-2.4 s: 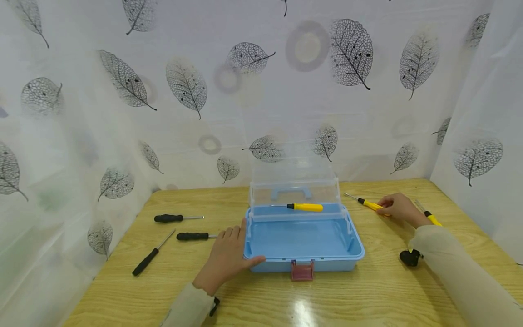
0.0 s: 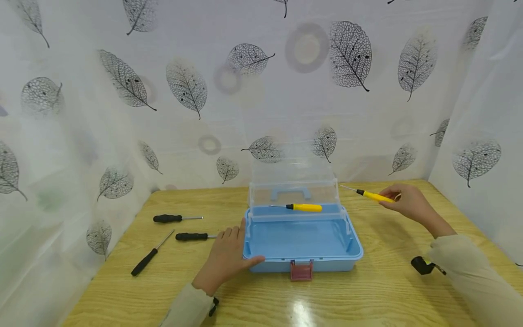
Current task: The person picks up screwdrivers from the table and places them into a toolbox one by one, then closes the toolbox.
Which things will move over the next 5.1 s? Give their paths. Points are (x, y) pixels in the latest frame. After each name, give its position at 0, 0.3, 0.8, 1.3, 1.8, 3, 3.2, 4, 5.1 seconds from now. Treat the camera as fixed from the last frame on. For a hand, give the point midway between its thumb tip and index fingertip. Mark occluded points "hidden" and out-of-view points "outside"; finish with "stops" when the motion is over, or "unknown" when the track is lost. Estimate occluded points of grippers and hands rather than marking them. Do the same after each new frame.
yellow-handled screwdriver: (369, 194) (369, 191) (368, 188) (365, 186) (353, 185) (323, 189) (320, 191) (313, 193) (311, 195)
right hand: (380, 201) (382, 198) (382, 194) (379, 192) (366, 191) (336, 193) (332, 194) (324, 197) (321, 199)

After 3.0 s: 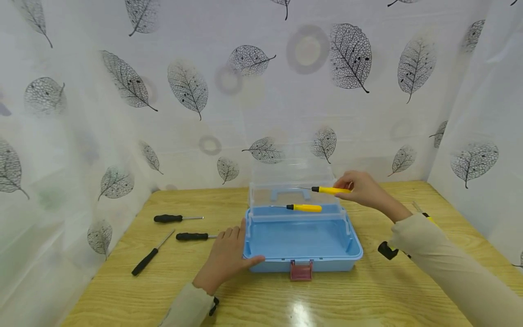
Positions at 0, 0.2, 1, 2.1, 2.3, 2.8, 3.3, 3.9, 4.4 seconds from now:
yellow-handled screwdriver: (323, 190) (320, 191) (313, 194) (311, 196) stops
right hand: (336, 194) (332, 194) (324, 198) (321, 199) (321, 200) (321, 201) stops

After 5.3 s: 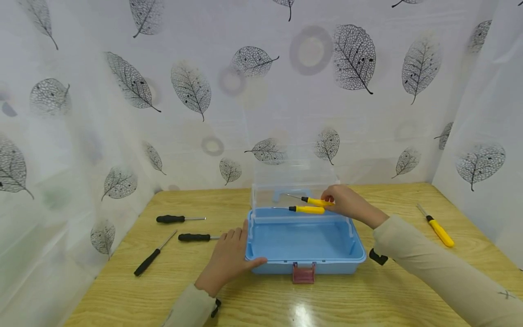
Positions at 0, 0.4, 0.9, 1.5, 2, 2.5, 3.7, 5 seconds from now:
right hand: (323, 206) (324, 204) (324, 204) (328, 202) (336, 201) (347, 201) (390, 193) (420, 205)

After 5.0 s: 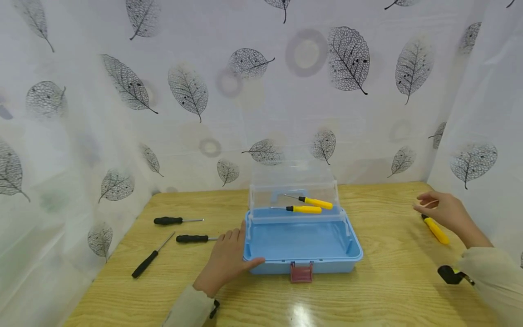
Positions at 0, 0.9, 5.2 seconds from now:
right hand: (415, 203) (426, 212) unknown

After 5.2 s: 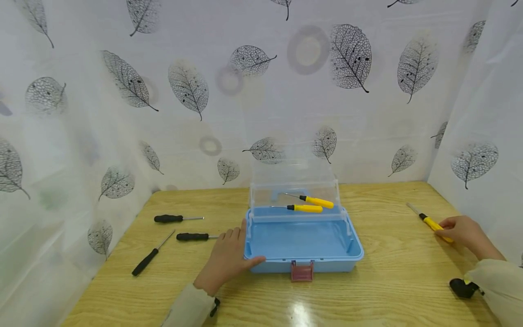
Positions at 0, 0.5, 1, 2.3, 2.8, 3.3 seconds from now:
yellow-handled screwdriver: hidden hidden (427, 215) (417, 196) (408, 190) (391, 185)

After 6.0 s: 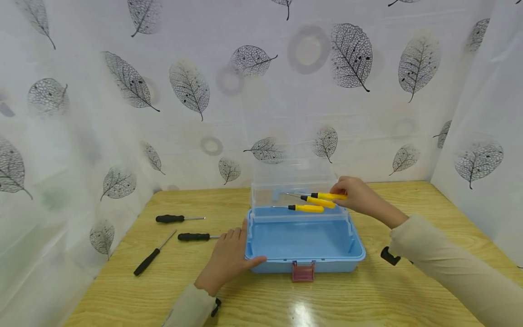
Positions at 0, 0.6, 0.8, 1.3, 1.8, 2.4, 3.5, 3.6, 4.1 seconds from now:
yellow-handled screwdriver: (322, 195) (319, 199) (318, 200) (317, 201) stops
right hand: (333, 200) (329, 203) (327, 204) stops

